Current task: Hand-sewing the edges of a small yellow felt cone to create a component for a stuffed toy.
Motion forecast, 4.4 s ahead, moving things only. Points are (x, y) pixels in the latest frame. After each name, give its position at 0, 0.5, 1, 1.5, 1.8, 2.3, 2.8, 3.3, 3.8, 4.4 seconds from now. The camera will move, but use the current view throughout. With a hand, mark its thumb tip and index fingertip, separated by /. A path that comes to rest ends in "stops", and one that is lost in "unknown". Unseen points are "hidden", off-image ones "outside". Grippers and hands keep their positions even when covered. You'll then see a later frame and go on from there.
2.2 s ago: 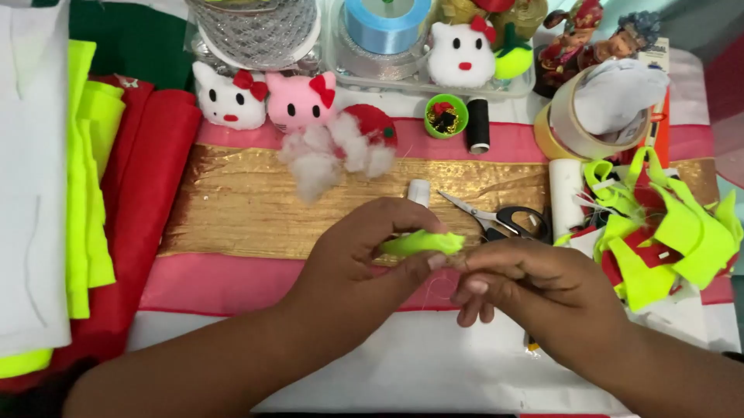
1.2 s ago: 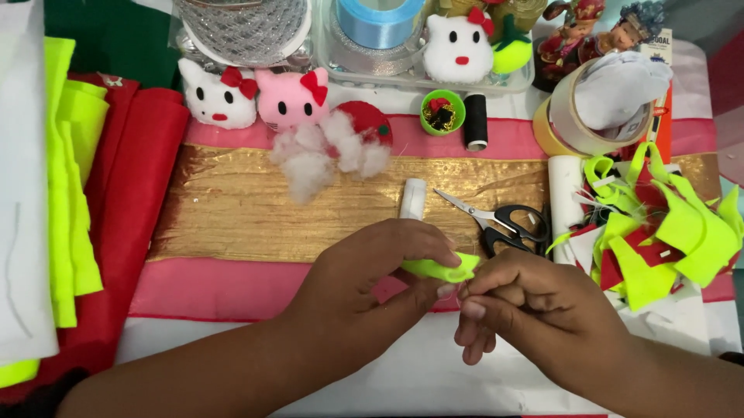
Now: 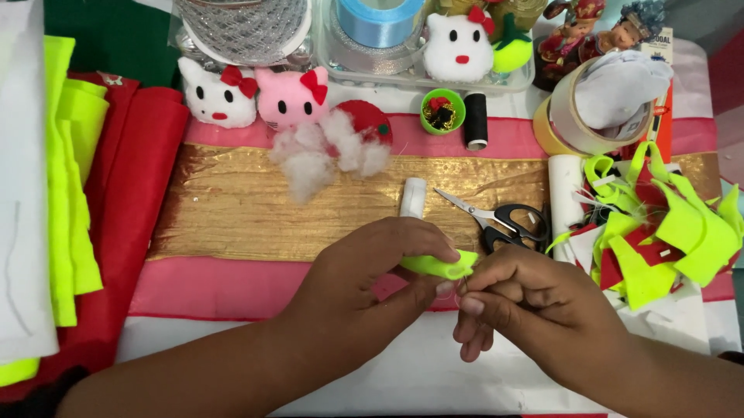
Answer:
small neon yellow felt cone: (443, 266) (446, 266) (452, 268) (459, 270) (461, 268) (450, 284) (449, 288) (446, 273) (437, 285) (433, 288)
sewing needle with white thread: (462, 284) (464, 284) (466, 284) (467, 283) (467, 278) (465, 299) (492, 264) (480, 260) (578, 184) (603, 151)
left hand: (438, 278)/(451, 257) (440, 281)/(453, 260) (441, 284)/(453, 263) (445, 284)/(455, 275) (433, 280)/(455, 286) (451, 296)/(462, 277) (450, 301)/(459, 276) (449, 288)/(456, 263) (420, 296)/(447, 282) (420, 297)/(444, 283)
right hand: (472, 303)/(467, 302) (473, 300)/(470, 302) (472, 299)/(475, 303) (471, 299)/(475, 303) (471, 295)/(477, 294) (481, 282)/(473, 275) (516, 239)/(515, 250) (490, 255)/(484, 256) (589, 171)/(583, 179) (620, 156)/(619, 156)

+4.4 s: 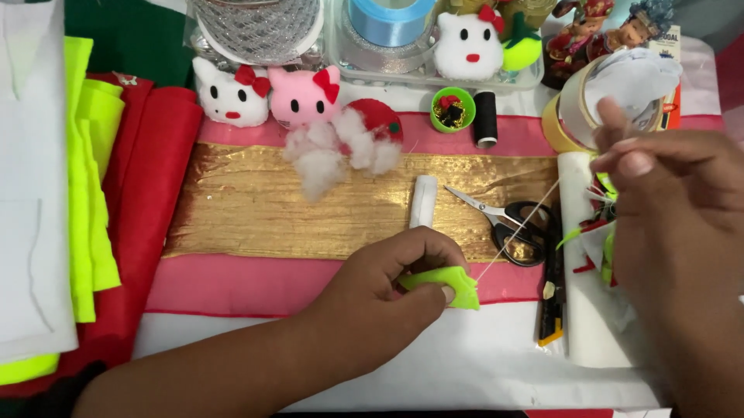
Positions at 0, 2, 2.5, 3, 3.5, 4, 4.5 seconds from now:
small neon yellow felt cone: (446, 286) (457, 272) (442, 257) (437, 243) (452, 253) (445, 248) (457, 245)
sewing needle with white thread: (616, 149) hidden hidden hidden (492, 255) (480, 261) (470, 265)
left hand: (433, 295)/(457, 281) (449, 278)/(468, 265) (443, 271)/(453, 253) (441, 258)/(448, 234) (446, 266)/(457, 244) (439, 266)/(450, 236) (438, 266)/(453, 245)
right hand: (634, 154)/(633, 153) (618, 242)/(588, 228) unknown

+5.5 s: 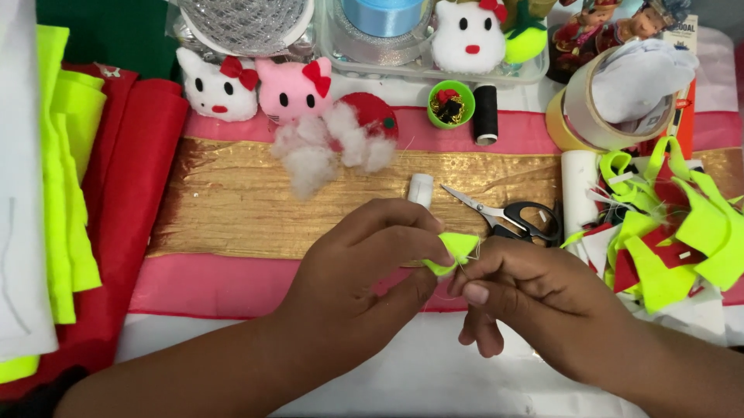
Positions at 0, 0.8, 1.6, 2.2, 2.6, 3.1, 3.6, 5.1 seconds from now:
small neon yellow felt cone: (455, 250) (441, 251) (455, 286) (450, 274) (447, 256) (453, 267) (444, 292) (415, 247)
sewing needle with white thread: (460, 268) (460, 281) (641, 114) (558, 199) (498, 259) (515, 236) (677, 98) hidden
left hand: (426, 267)/(444, 259) (428, 272)/(439, 237) (453, 301)/(464, 272) (451, 289)/(460, 262) (452, 275)/(438, 254) (454, 283)/(450, 258) (445, 297)/(463, 277) (427, 257)/(437, 237)
right hand: (472, 288)/(459, 300) (504, 238)/(492, 222) (656, 100)/(650, 97) (706, 92)/(664, 135) (479, 256)/(479, 240) (499, 239)/(499, 217) (723, 88)/(676, 91) unknown

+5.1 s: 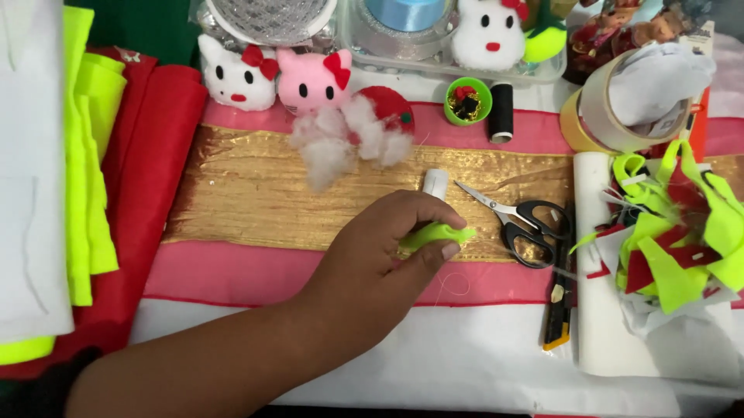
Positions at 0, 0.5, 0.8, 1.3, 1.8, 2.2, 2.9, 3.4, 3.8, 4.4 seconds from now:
small neon yellow felt cone: (437, 237) (478, 259) (488, 267) (485, 273) stops
sewing needle with white thread: hidden hidden hidden (547, 227) (558, 220) (551, 226) (549, 231) (547, 234) (547, 235) (527, 231)
left hand: (449, 247)/(460, 228) (451, 269)/(475, 266) (451, 276)/(477, 273) (475, 288)/(485, 262) (477, 289)/(488, 270) stops

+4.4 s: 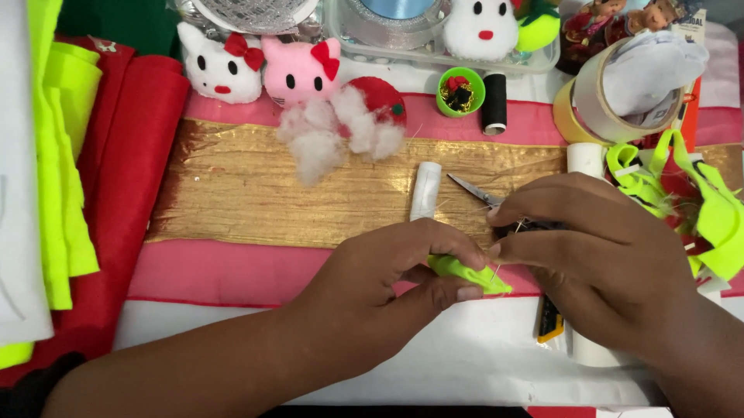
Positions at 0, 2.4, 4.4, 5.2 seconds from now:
small neon yellow felt cone: (472, 275) (462, 257) (483, 286) (466, 272)
left hand: (474, 289)/(482, 268) (458, 264)/(449, 244) (452, 306)/(473, 321) (474, 294)/(471, 260)
right hand: (530, 248)/(493, 250) (577, 262)/(570, 245) unknown

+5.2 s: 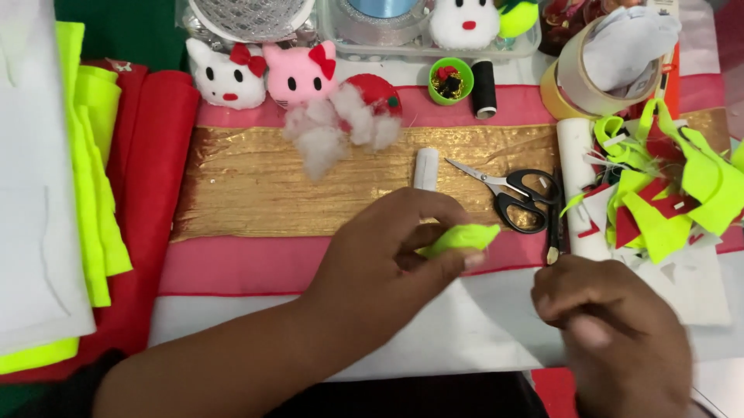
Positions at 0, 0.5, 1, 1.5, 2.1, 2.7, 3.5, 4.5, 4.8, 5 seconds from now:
small neon yellow felt cone: (463, 239) (447, 193) (454, 206) (456, 209) (461, 211) (464, 211) (471, 213) (465, 230) (469, 246) (468, 251)
sewing needle with white thread: hidden hidden (468, 228) (471, 232) (473, 231) (474, 232) (476, 232) (465, 192) (504, 183) (592, 101)
left hand: (471, 259)/(466, 228) (446, 218)/(435, 194) (444, 228)/(441, 208) (445, 234)/(444, 212) (446, 236)/(449, 218) (448, 237)/(452, 219) (447, 239)/(454, 225) (452, 226)/(452, 213) (459, 238)/(455, 232) (459, 241)/(455, 237)
right hand: (572, 321)/(550, 305) (536, 199)/(494, 182) (474, 247)/(462, 258) (476, 250)/(464, 263) (478, 249)/(470, 267) (478, 250)/(477, 270) (480, 247)/(481, 259) (481, 199)/(459, 198) (519, 152)/(521, 163) (606, 90)/(611, 93)

